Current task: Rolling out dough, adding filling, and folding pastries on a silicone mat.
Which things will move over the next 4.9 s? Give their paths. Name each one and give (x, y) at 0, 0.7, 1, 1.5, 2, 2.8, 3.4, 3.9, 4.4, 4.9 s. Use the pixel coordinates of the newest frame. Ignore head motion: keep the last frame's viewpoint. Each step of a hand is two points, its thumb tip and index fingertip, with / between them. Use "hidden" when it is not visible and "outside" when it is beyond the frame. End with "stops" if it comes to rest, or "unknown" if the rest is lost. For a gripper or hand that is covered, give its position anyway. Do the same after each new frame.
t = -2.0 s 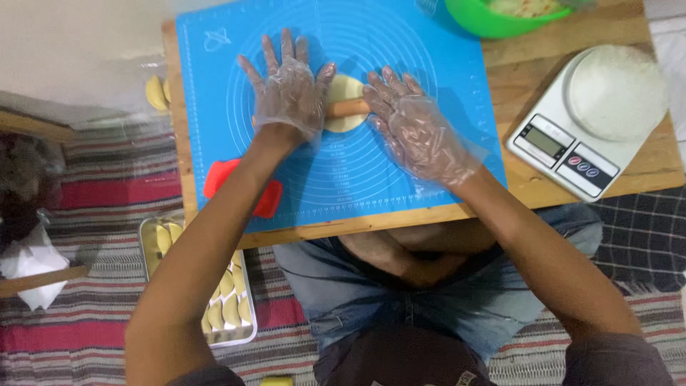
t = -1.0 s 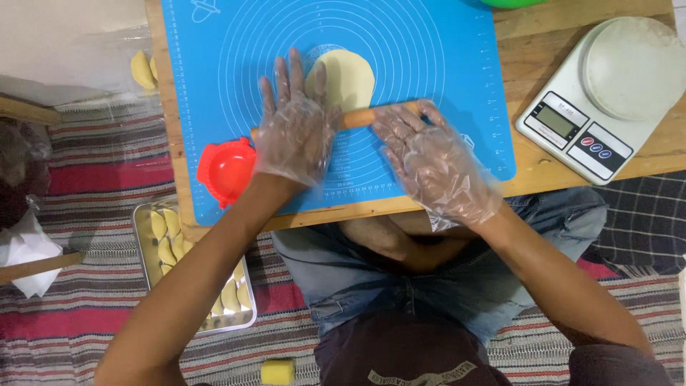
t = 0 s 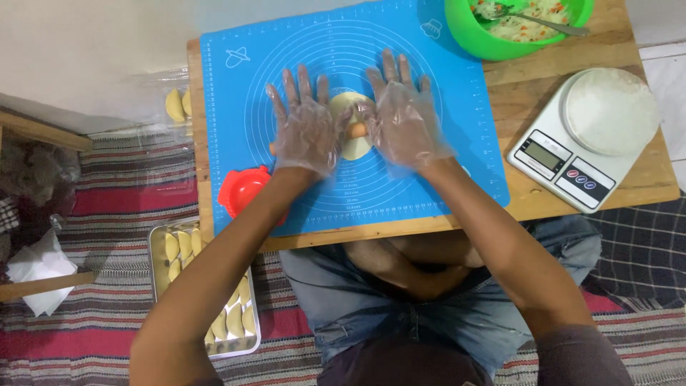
wooden rolling pin: (353, 131) (342, 101) (342, 89) (317, 78) (326, 57) (334, 71) (334, 71) (334, 71) (334, 68) (349, 109)
left hand: (351, 108)/(321, 73) (338, 86)/(329, 33) unknown
right hand: (357, 100)/(367, 67) (346, 51)/(359, 47) (357, 47)/(361, 26) (327, 73)/(332, 63) (360, 44)/(356, 46) (344, 102)/(352, 103) (372, 101)/(371, 104) (360, 90)/(375, 89) (368, 67)/(361, 63) (376, 107)/(372, 102)

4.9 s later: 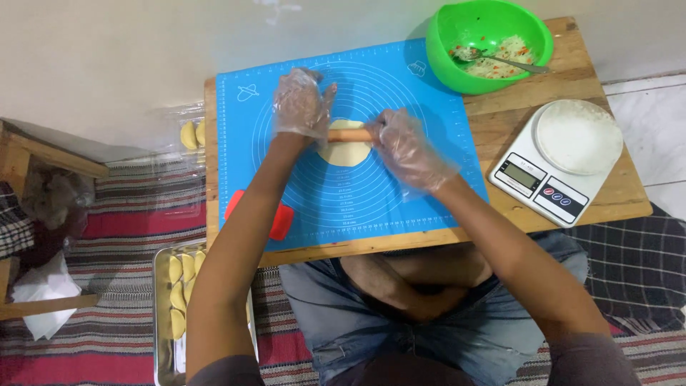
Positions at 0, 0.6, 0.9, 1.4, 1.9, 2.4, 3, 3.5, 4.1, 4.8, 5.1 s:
wooden rolling pin: (345, 135) (342, 155) (338, 163) (335, 182) (344, 150) (357, 139) (372, 119) (368, 117) (372, 91) (375, 86) (375, 86)
flat piece of pale dough: (344, 146) (344, 146) (344, 146) (344, 146) (344, 146) (344, 146) (344, 146) (344, 146) (349, 144) (356, 155) (356, 153)
left hand: (338, 87)/(321, 80) (347, 106)/(323, 70) (344, 118)/(322, 82) (329, 149)/(311, 112) (340, 120)/(321, 87) (364, 96)/(350, 64) (366, 74)/(377, 45) (329, 60)/(349, 53) (333, 129)/(325, 129) (350, 147)/(336, 118) (350, 152)/(347, 139)
right hand: (369, 133)/(365, 129) (359, 182)/(355, 149) (358, 198)/(349, 166) (361, 219)/(348, 195) (379, 160)/(344, 149) (362, 126)/(385, 103) (380, 87)/(397, 87) (368, 121)/(369, 107) (391, 96)/(396, 96) (348, 139)/(347, 139) (352, 135)/(343, 131)

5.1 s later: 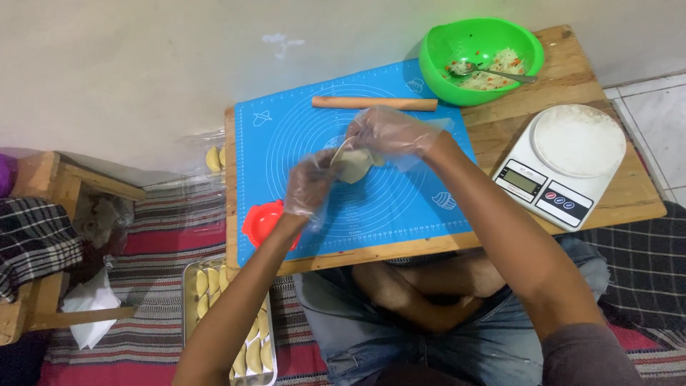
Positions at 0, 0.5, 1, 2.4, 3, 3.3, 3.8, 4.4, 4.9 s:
wooden rolling pin: (374, 103) (374, 103) (374, 103) (374, 103) (374, 103) (371, 101) (344, 135) (354, 148) (349, 127)
flat piece of pale dough: (353, 164) (340, 167) (342, 157) (339, 146) (346, 157) stops
left hand: (352, 164)/(349, 153) (326, 150)/(322, 144) (331, 138)/(328, 134) (323, 130)/(319, 133) (321, 147)/(315, 151) (325, 145)/(304, 151) (311, 104)/(310, 111) (345, 122)/(331, 99) (343, 90)/(339, 78)
right hand: (351, 148)/(344, 146) (348, 149)/(351, 144) (352, 139)/(355, 139) (348, 143)/(353, 133) (357, 142)/(363, 139) (390, 117)/(389, 110) (369, 131)/(357, 130) (357, 124)/(371, 119) (352, 94)/(376, 86)

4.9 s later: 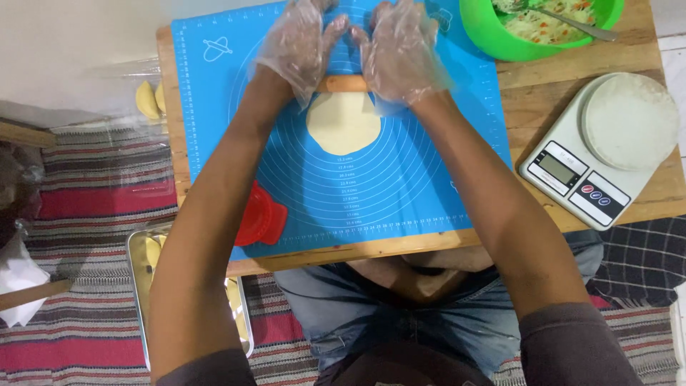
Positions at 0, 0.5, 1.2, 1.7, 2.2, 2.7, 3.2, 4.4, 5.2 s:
wooden rolling pin: (352, 83) (353, 86) (350, 110) (350, 136) (346, 153) (344, 171) (349, 187) (449, 95) (449, 95)
flat piece of pale dough: (343, 120) (343, 120) (343, 120) (343, 120) (343, 120) (343, 120) (343, 120) (357, 151) (362, 149)
left hand: (343, 22)/outside (336, 15)/(324, 20) (334, 104)/(349, 24) (347, 81)/(319, 30) (345, 113)/(324, 59) (335, 138)/(319, 84) (298, 119)/(282, 104) (359, 117)/(351, 94) (375, 156)/(345, 93)
right hand: (355, 29)/(390, 20) (356, 47)/(370, 32) (347, 77)/(361, 31) (338, 136)/(350, 77) (324, 184)/(339, 114) (319, 215)/(337, 137) (375, 195)/(363, 174) (378, 101)/(367, 50) (352, 137)/(341, 119)

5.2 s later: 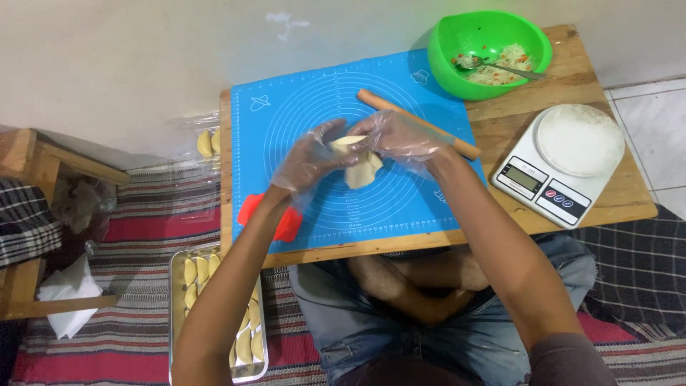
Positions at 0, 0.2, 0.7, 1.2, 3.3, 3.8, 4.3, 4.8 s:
wooden rolling pin: (420, 122) (420, 122) (420, 122) (420, 122) (354, 170) (362, 149) (374, 137) (368, 135)
flat piece of pale dough: (358, 161) (353, 150) (348, 151) stops
left hand: (367, 163)/(346, 123) (343, 140)/(340, 132) (337, 130)/(332, 128) (329, 126)/(323, 123) (334, 123)/(323, 100) (362, 106)/(351, 80) (354, 134)/(376, 66) (375, 97)/(365, 71)
right hand: (351, 154)/(343, 142) (347, 138)/(351, 133) (359, 142)/(356, 134) (371, 120)/(376, 120) (368, 174)/(365, 187) (364, 135)/(385, 113) (378, 107)/(400, 109) (364, 120)/(385, 119)

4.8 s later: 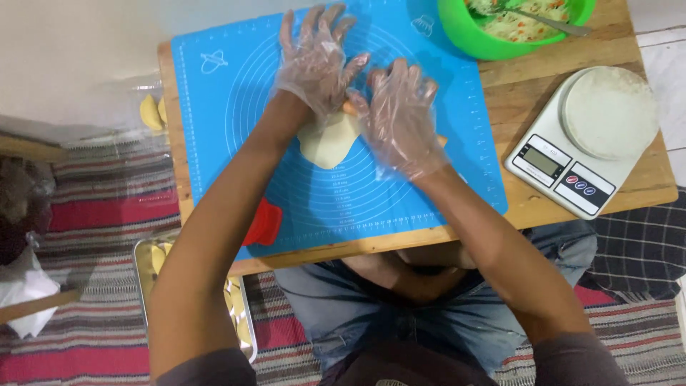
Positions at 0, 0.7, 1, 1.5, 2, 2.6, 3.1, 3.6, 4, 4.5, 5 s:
wooden rolling pin: (358, 110) (382, 80) (382, 67) (388, 61) (394, 64) (395, 67) (395, 64) (404, 61) stops
flat piece of pale dough: (329, 134) (329, 134) (329, 134) (337, 127) (339, 125) (340, 126) (345, 126) (350, 152) (371, 153) (371, 167) (356, 163)
left hand: (365, 56)/(351, 17) (323, 38)/outside (305, 85)/(298, 102) (308, 102)/(305, 111) (316, 92)/(305, 92) (317, 95)/(309, 98) (323, 97)/(319, 92) (343, 107)/(339, 98) (350, 152)/(335, 130) (339, 133)/(324, 106) (324, 126)/(311, 110)
right hand: (354, 92)/(380, 89) (398, 42)/(403, 57) (408, 77)/(397, 70) (408, 78)/(397, 71) (410, 76)/(396, 68) (405, 75)/(396, 70) (406, 77)/(395, 64) (328, 128)/(345, 119) (345, 113)/(337, 106) (360, 114)/(345, 100) (362, 131)/(344, 102)

